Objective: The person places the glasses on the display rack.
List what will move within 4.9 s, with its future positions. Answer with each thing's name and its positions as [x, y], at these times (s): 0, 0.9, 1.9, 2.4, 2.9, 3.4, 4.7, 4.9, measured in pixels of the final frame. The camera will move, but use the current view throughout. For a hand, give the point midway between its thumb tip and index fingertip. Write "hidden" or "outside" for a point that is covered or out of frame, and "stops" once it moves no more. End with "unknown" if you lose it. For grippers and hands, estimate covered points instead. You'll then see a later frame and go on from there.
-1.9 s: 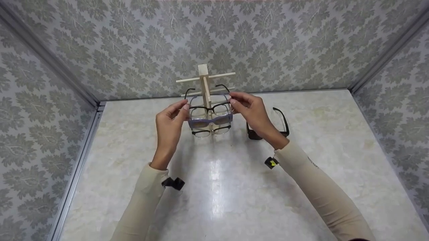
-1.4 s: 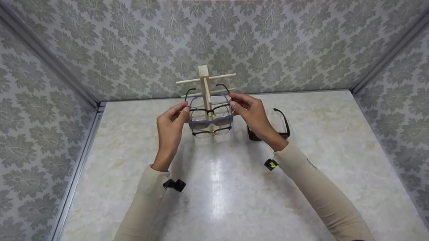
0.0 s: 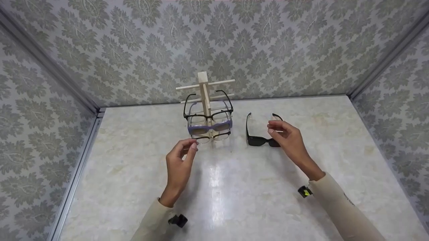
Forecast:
left hand: [194, 141] [225, 148] [240, 144] [243, 141] [247, 138] [246, 139] [244, 133] [244, 131]
right hand: [264, 126] [285, 134] [284, 137] [282, 136] [282, 135] [281, 136] [286, 132] [287, 132]

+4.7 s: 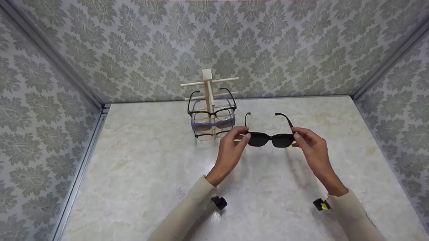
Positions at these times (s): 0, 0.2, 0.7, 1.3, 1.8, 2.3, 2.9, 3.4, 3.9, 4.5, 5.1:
black sunglasses: [270, 139] [271, 137] [274, 132] [275, 125] [272, 115] [264, 105] [249, 99] [231, 97] [221, 98] [213, 99] [212, 100]
left hand: [246, 130] [247, 129] [249, 123] [247, 112] [241, 103] [230, 93] [214, 88] [196, 86] [186, 88] [181, 90] [180, 91]
right hand: [288, 130] [289, 130] [295, 124] [298, 116] [297, 104] [289, 93] [275, 86] [256, 85] [245, 84] [236, 86] [234, 86]

